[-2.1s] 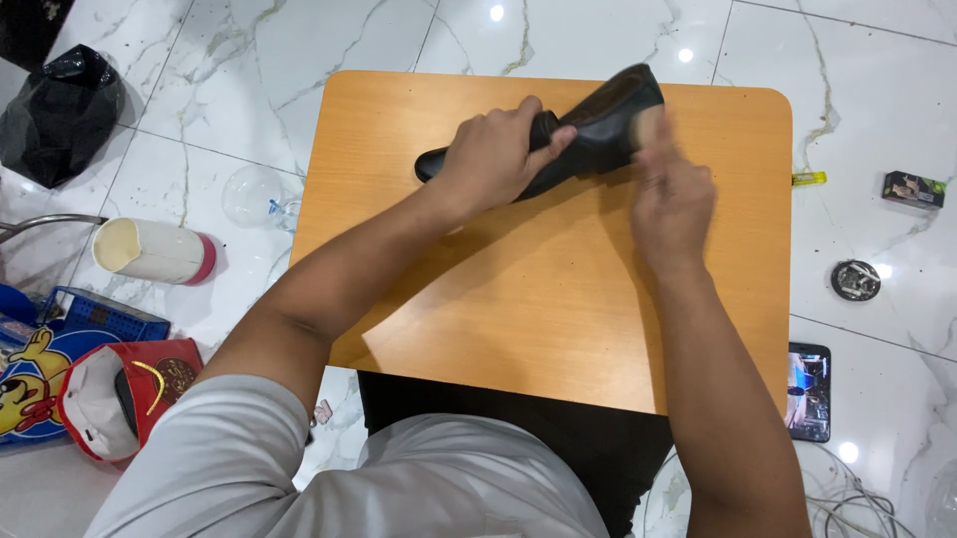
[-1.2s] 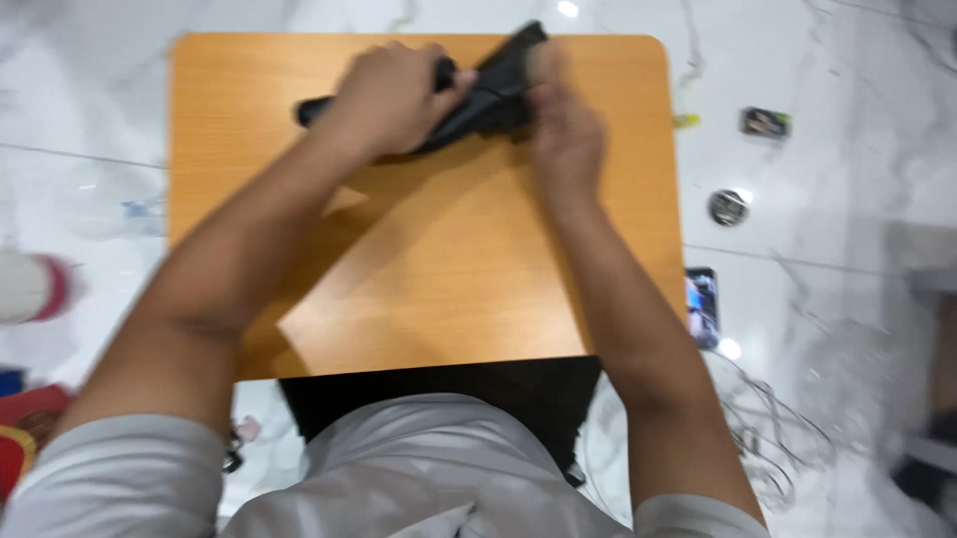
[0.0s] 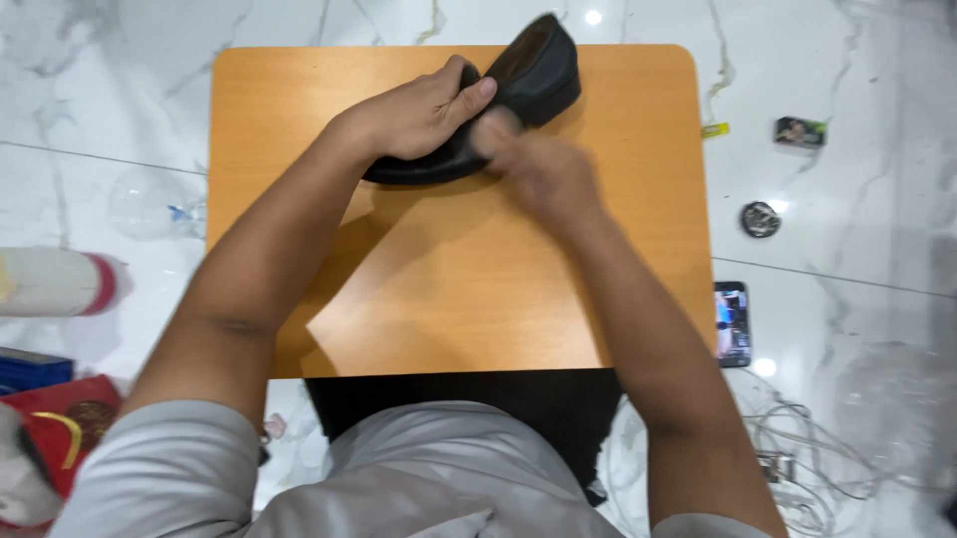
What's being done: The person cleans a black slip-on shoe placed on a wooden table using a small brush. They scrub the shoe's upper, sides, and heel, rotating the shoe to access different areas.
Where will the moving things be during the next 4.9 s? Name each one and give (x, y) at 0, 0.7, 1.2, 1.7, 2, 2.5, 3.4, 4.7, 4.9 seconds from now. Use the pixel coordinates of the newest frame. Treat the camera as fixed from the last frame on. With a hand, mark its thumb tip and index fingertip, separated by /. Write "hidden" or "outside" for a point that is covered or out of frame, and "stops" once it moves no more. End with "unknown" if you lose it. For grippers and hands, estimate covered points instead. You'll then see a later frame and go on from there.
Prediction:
black slip-on shoe: (478, 114) (510, 97) (498, 127) (498, 127) (497, 142) stops
small wooden shoe brush: (495, 134) (506, 144) (537, 128) (521, 141) (478, 194) (515, 173) (481, 210) (463, 249) (526, 207)
left hand: (490, 84)/(465, 104) (498, 99)/(509, 46) (506, 105)/(478, 106) (513, 106)/(506, 116) (517, 121)/(487, 136) (516, 124)/(486, 139) (516, 128)/(498, 143) (526, 151)/(497, 148) (525, 146)/(490, 148)
right hand: (519, 159)/(503, 142) (511, 171)/(505, 130) (531, 149)/(547, 159) (526, 146)/(553, 172) (479, 187)/(535, 193) (499, 182)/(557, 184) (477, 206)/(525, 197) (461, 253)/(496, 229) (511, 228)/(537, 206)

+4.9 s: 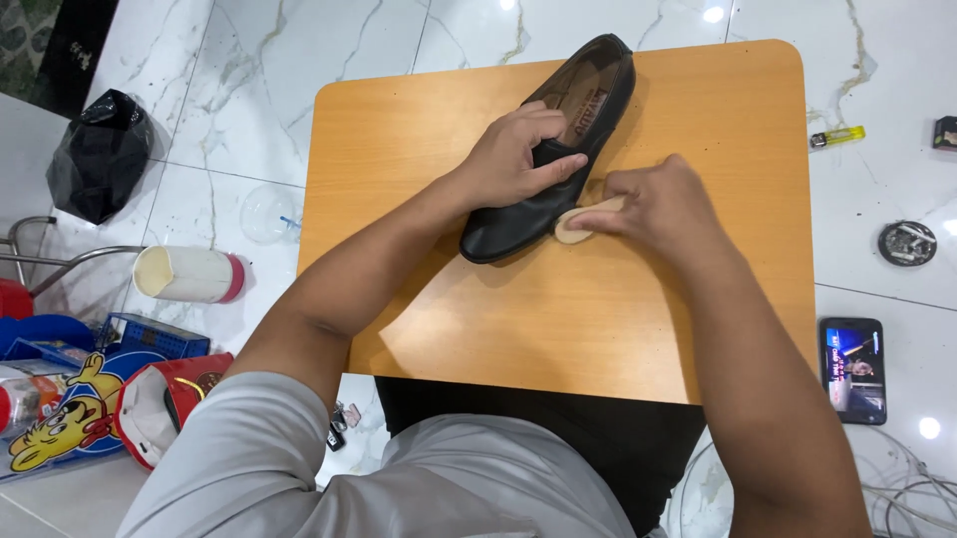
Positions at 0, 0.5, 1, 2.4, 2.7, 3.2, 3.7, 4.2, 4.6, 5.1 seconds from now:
small wooden shoe brush: (583, 220) (594, 203) (614, 180) (581, 205) (575, 210) (592, 186) (577, 203) (582, 197) (584, 192) (568, 213)
left hand: (578, 157)/(543, 160) (584, 155)/(553, 163) (584, 170)/(556, 147) (582, 176)/(561, 154) (590, 174)/(552, 139) (572, 164)/(546, 151) (559, 174)/(545, 140) (552, 173)/(535, 160) (553, 174)/(533, 163) (554, 167)/(548, 165)
right hand: (566, 240)/(596, 219) (582, 218)/(612, 199) (594, 194)/(621, 177) (570, 211)/(594, 191) (567, 209)/(596, 202) (579, 188)/(604, 181) (565, 208)/(592, 192) (567, 200)/(597, 188) (565, 201)/(595, 189) (554, 216)/(584, 199)

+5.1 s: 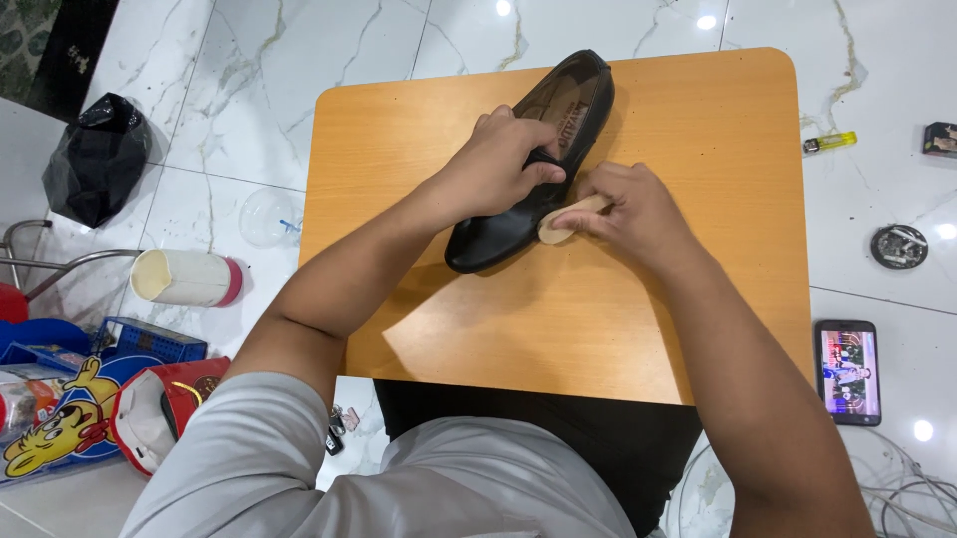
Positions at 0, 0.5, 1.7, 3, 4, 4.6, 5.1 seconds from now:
black slip-on shoe: (538, 166) (538, 169) (520, 179) stops
small wooden shoe brush: (568, 218) (581, 201) (575, 199) (623, 129) (623, 135) (606, 142) (611, 116)
left hand: (556, 173)/(549, 171) (556, 186)/(533, 176) (526, 201)/(526, 188) (533, 193)/(527, 192) (566, 192)/(545, 183) (554, 157)/(540, 176) (562, 180)/(524, 189)
right hand: (555, 221)/(584, 205) (563, 207)/(593, 193) (562, 205)/(591, 190) (637, 120)/(648, 120) (620, 140)/(635, 116) (585, 156)/(615, 121) (592, 138)/(614, 104)

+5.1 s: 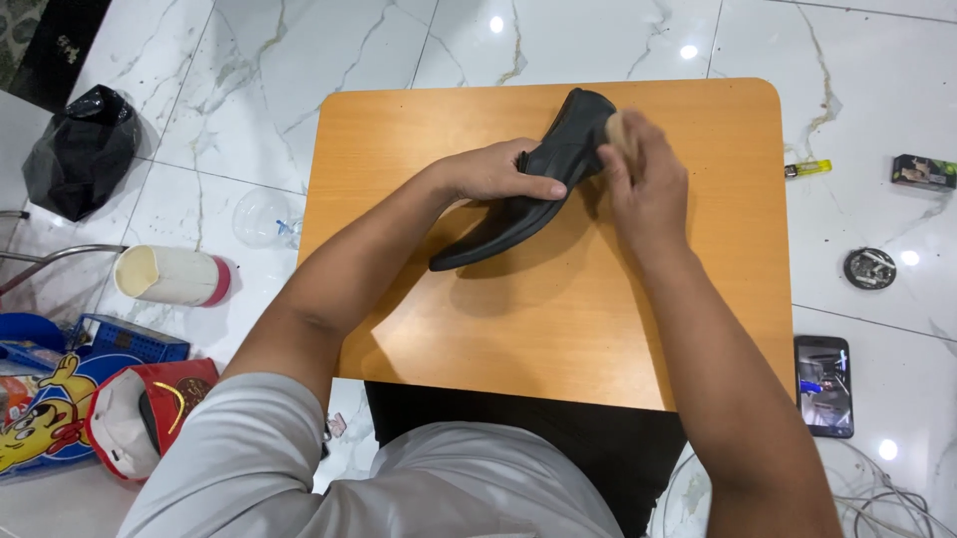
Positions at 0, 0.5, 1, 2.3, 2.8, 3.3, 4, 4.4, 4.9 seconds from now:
small wooden shoe brush: (618, 134) (581, 178) (614, 125) (608, 146) (628, 123) (584, 169) (592, 159) (587, 166) (608, 143)
left hand: (571, 193)/(533, 200) (552, 187)/(542, 191) (550, 174)/(539, 179) (575, 174)/(588, 151) (574, 181)/(563, 167) (565, 171)/(555, 160) stops
right hand: (599, 154)/(620, 124) (588, 183)/(591, 153) (621, 145)/(619, 102) (611, 160)/(621, 126) (629, 138)/(638, 113) (599, 179)/(601, 146) (586, 184)/(596, 147) (589, 188)/(600, 151) (605, 167)/(617, 130)

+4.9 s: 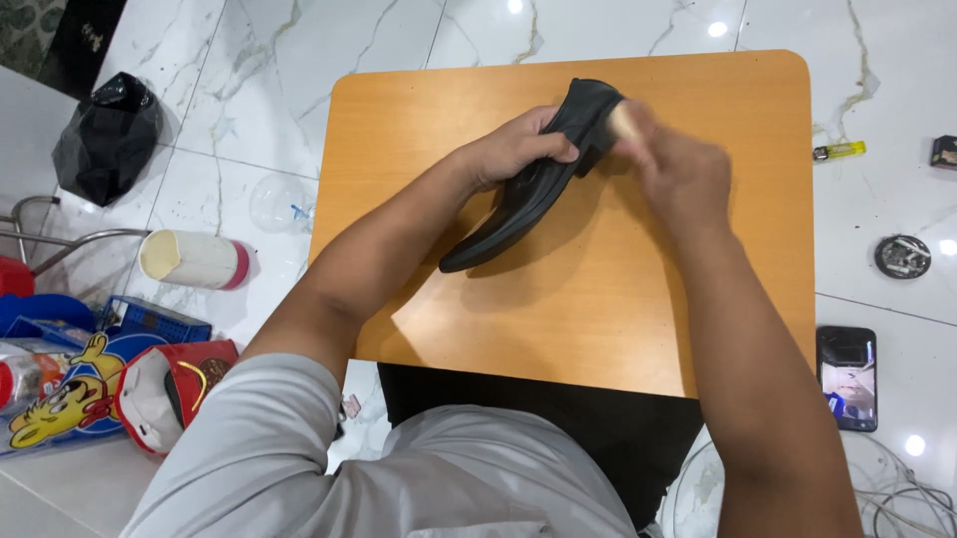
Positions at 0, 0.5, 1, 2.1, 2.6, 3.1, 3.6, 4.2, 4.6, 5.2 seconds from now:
black slip-on shoe: (540, 179) (540, 182) (540, 184) (548, 206) (566, 197) (572, 161) (575, 175) (550, 159) (552, 175) (557, 184)
small wooden shoe brush: (622, 126) (635, 105) (605, 150) (646, 134) (657, 173) (614, 174) (620, 185) (608, 181) (599, 199) (599, 202)
left hand: (572, 157)/(567, 149) (572, 156)/(565, 147) (575, 161)/(567, 153) (570, 215)/(560, 195) (583, 207)/(572, 196) (596, 155)/(585, 142) (614, 170)/(606, 165) (594, 153)/(570, 141) (599, 173)/(574, 161) (595, 190)/(571, 176)
right hand: (619, 150)/(632, 111) (632, 126)/(647, 92) (620, 159)/(623, 130) (669, 113)/(693, 174) (658, 129)/(663, 184) (624, 144)/(637, 193) (610, 170)/(612, 184) (608, 184)/(592, 182) (593, 231)/(589, 210) (595, 222)/(613, 213)

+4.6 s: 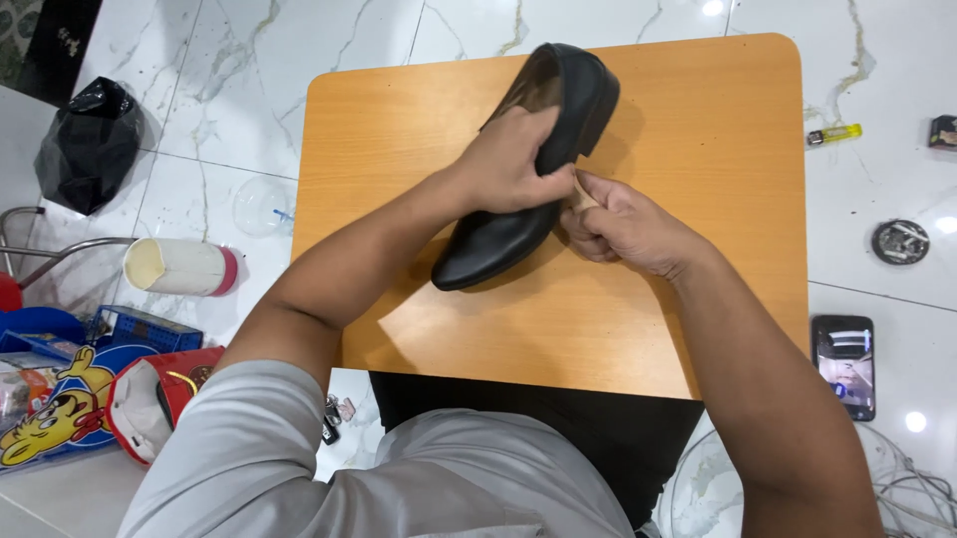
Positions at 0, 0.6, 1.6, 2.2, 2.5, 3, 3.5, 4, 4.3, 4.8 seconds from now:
black slip-on shoe: (529, 170) (534, 180) (516, 165) (524, 166) (522, 156) (486, 121) (541, 134) (531, 157) (524, 160) (563, 205)
small wooden shoe brush: (579, 194) (579, 197) (575, 192) (571, 205) (560, 205) (540, 211) (590, 137) (575, 150) (559, 164) (587, 164)
left hand: (577, 167)/(551, 155) (574, 185)/(548, 171) (562, 184)/(533, 159) (569, 182)/(539, 153) (555, 127)/(535, 123) (488, 52)/(478, 66) (520, 89)/(523, 91) (503, 104)/(506, 81) (539, 91)/(555, 32) (543, 150)/(554, 64)
right hand: (574, 228)/(568, 206) (576, 218)/(594, 208) (581, 227)/(558, 189) (581, 236)/(562, 217) (565, 242)/(564, 218) (572, 249)/(531, 214) (596, 183)/(575, 111) (591, 176)/(597, 181) (557, 175)/(591, 189) (583, 176)/(611, 195)

